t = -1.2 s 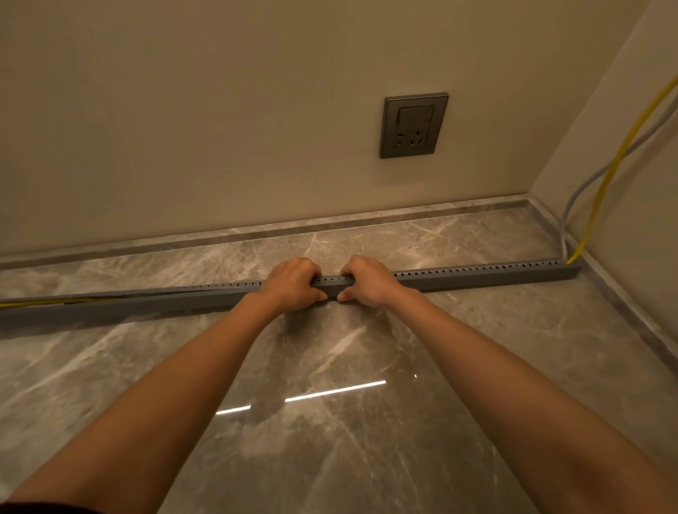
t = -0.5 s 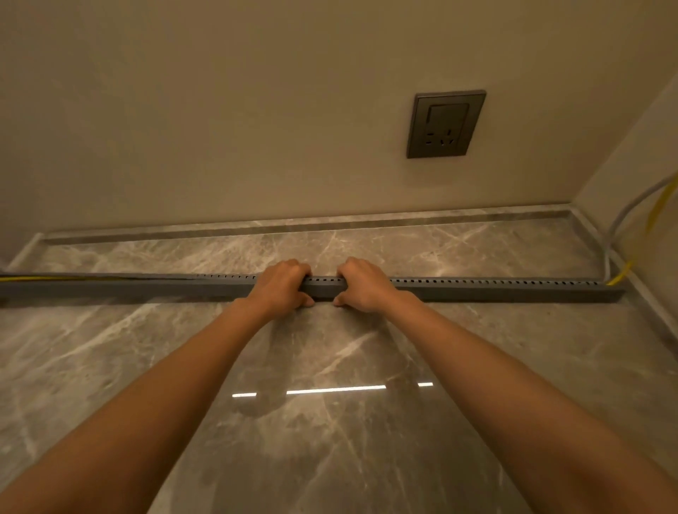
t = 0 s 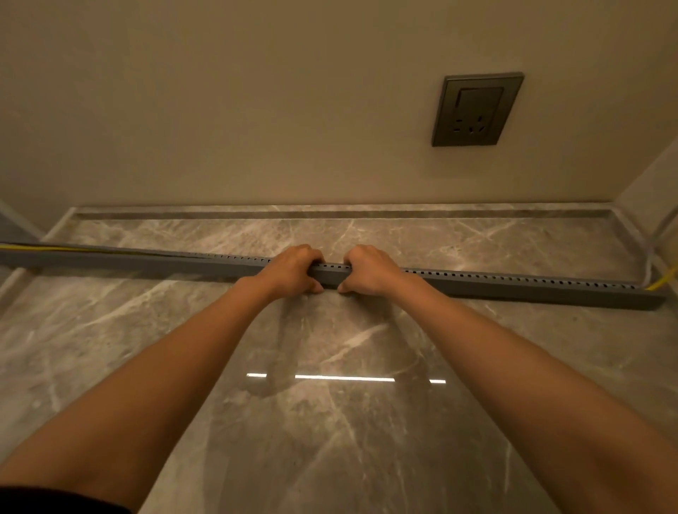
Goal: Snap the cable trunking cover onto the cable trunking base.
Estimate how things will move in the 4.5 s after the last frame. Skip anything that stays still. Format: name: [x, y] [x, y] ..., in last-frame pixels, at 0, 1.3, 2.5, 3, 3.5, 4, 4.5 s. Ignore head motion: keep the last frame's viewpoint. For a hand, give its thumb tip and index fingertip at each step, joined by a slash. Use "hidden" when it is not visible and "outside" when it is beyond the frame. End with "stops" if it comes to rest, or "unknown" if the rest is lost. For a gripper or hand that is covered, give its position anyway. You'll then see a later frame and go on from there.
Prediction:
grey cable trunking cover: [328, 279] [247, 271] [283, 270] [291, 274] [263, 275] [234, 275] [222, 271]
grey slotted cable trunking base: [328, 267] [248, 261] [284, 258] [291, 263] [264, 263] [235, 263] [223, 258]
left hand: [321, 286]/[320, 265] [234, 273]/[235, 260] [205, 265]/[199, 264] [185, 277]/[186, 262] [177, 277]/[180, 259] [134, 265]/[140, 253] [112, 263]/[119, 255]
right hand: [338, 287]/[346, 274] [245, 277]/[259, 266] [218, 265]/[231, 257] [205, 273]/[219, 259] [199, 273]/[207, 256] [145, 269]/[159, 261] [129, 265]/[148, 260]

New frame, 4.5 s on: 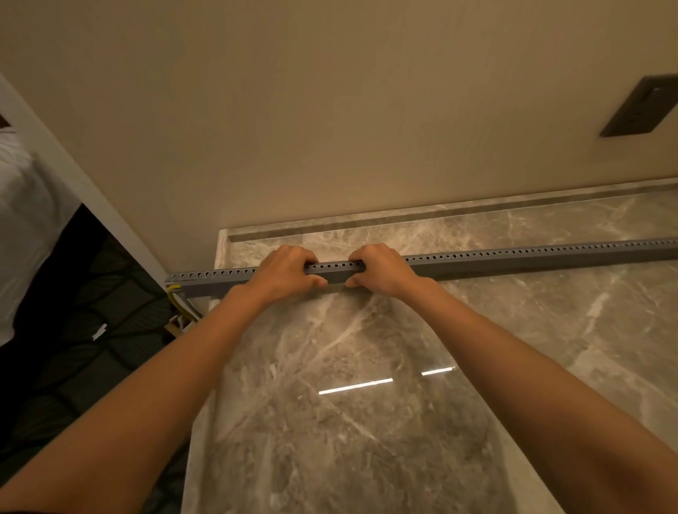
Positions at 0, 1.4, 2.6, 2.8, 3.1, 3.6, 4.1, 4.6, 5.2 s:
grey cable trunking cover: [477, 266] [430, 267] [423, 269] [447, 268] [475, 256] [485, 253] [467, 244] [491, 237] [522, 216]
grey slotted cable trunking base: [477, 253] [429, 254] [422, 256] [446, 254] [474, 266] [484, 264] [462, 254] [491, 247] [523, 225]
left hand: [326, 279]/[317, 271] [255, 274]/[247, 265] [223, 280]/[222, 262] [273, 278]/[278, 253] [297, 265]/[300, 256] [469, 253]/[463, 244] [512, 242]/[505, 236] [588, 229]/[581, 222] [577, 215]/[568, 210]
right hand: [344, 278]/[352, 272] [261, 281]/[268, 273] [246, 283]/[245, 269] [298, 276]/[300, 245] [386, 263]/[396, 238] [520, 259]/[518, 249] [633, 249]/[620, 227] [650, 230]/[635, 229] outside/[663, 203]

